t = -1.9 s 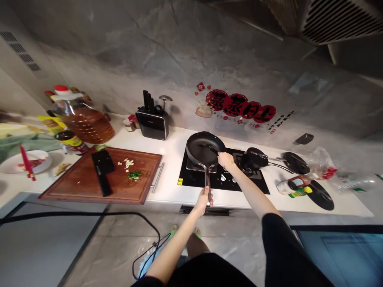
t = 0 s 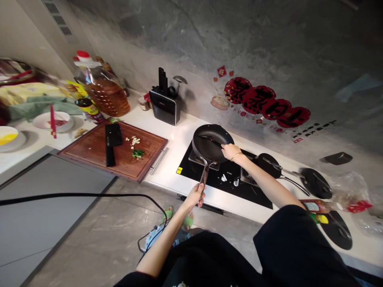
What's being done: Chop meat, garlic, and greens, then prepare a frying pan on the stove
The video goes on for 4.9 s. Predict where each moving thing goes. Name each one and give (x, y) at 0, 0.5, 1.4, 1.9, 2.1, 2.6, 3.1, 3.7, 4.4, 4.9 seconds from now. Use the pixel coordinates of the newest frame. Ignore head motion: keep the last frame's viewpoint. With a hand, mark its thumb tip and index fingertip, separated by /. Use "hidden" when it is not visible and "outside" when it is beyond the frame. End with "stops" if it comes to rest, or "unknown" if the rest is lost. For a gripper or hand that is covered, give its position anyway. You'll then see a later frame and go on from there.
black frying pan with steel handle: (212, 147) (211, 146) (211, 145) (211, 145) (211, 145) (209, 141) (54, 112) hidden hidden (89, 108)
black spatula with red band: (218, 143) (224, 138) (222, 147) (219, 141) (231, 153) (229, 152) (99, 108) hidden outside (86, 147)
left hand: (204, 181)/(205, 187) (204, 181)/(205, 188) (209, 180)/(208, 180) (209, 180)/(208, 181) (210, 178)/(208, 182) (212, 185)/(208, 188) (127, 196)/(125, 200) unknown
right hand: (222, 150)/(221, 147) (231, 143)/(230, 139) (231, 152)/(231, 151) (224, 147)/(223, 144) (239, 153)/(236, 153) (245, 159)/(240, 154) (155, 129)/(144, 114) unknown

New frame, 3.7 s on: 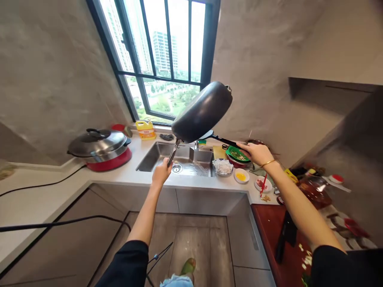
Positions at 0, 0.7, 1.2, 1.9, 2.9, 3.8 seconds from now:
black frying pan with steel handle: (200, 114) (225, 125) outside hidden hidden hidden
black spatula with red band: (227, 142) (261, 169) outside hidden hidden hidden
left hand: (173, 164)/(170, 163) (193, 174)/(190, 174) outside unknown
right hand: (240, 152)/(237, 144) (268, 195)/(261, 196) unknown

